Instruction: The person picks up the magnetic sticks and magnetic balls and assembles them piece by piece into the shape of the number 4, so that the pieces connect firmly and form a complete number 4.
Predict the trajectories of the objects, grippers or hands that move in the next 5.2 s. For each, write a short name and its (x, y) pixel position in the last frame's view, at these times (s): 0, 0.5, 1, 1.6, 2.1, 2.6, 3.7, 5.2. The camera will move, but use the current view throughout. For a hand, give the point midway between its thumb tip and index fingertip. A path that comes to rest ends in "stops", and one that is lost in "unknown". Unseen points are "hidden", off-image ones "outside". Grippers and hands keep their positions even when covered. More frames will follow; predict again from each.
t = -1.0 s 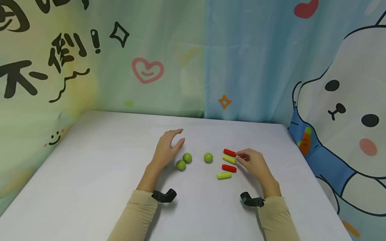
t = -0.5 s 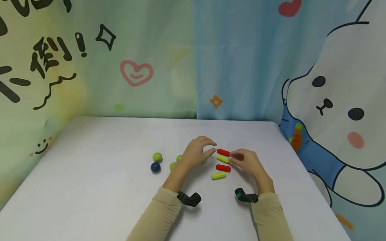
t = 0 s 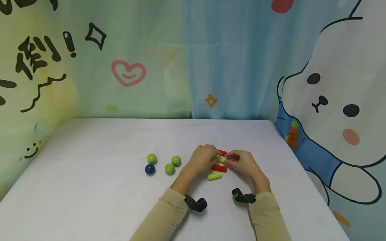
yellow-green magnetic stick: (221, 159) (221, 159) (220, 160) (219, 150) (214, 148) (197, 151) (186, 147) (183, 147)
left hand: (223, 156) (222, 156) (222, 158) (220, 150) (214, 146) (198, 151) (189, 146) (185, 147)
right hand: (229, 159) (227, 160) (227, 159) (227, 150) (221, 147) (205, 150) (202, 152) (201, 155)

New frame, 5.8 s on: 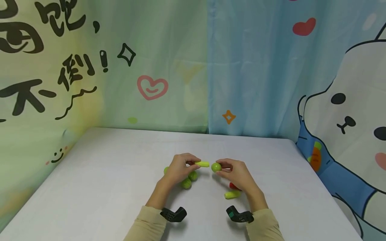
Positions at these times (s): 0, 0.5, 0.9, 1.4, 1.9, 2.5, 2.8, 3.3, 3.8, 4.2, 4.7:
yellow-green magnetic stick: (203, 164) (204, 165) (204, 165) (206, 165) (207, 165) (207, 165) (208, 166) (211, 169) (213, 171) stops
left hand: (205, 162) (206, 163) (207, 164) (209, 164) (210, 166) (211, 166) (212, 166) (213, 169) (216, 172) stops

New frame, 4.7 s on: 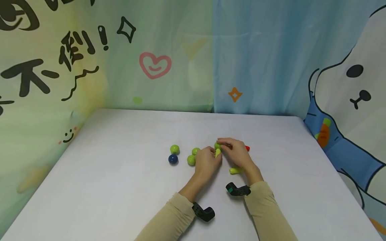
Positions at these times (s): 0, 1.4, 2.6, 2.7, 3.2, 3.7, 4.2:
yellow-green magnetic stick: (218, 153) (214, 157) (205, 141) (205, 141) (205, 142) (205, 143) (204, 145)
green magnetic ball: (218, 145) (217, 146) (204, 135) stops
green magnetic ball: (197, 154) (197, 154) (197, 154) (197, 154) (197, 154) (202, 154) (205, 155)
left hand: (222, 152) (221, 142) (210, 133) stops
right hand: (223, 143) (224, 142) (205, 149) (203, 151) (201, 154) (206, 153) (209, 154)

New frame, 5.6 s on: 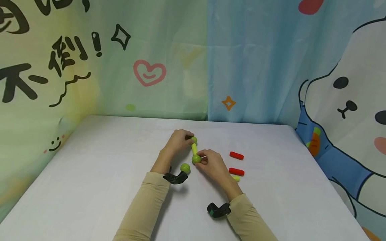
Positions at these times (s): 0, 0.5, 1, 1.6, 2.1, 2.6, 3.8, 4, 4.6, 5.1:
left hand: (199, 138) (198, 137) (196, 150) (198, 154) stops
right hand: (201, 158) (199, 156) (200, 157) (200, 156) (226, 147) (246, 154) (244, 155) stops

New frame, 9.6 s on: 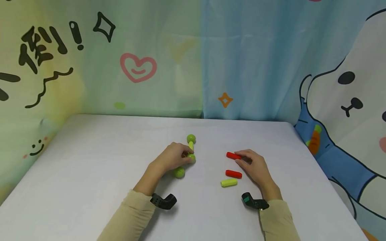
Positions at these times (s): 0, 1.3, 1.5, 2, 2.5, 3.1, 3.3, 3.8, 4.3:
red magnetic stick: (233, 156) (235, 152) (230, 150) (211, 155) (206, 158) (204, 160) stops
right hand: (239, 156) (241, 152) (236, 150) (217, 154) (213, 157) stops

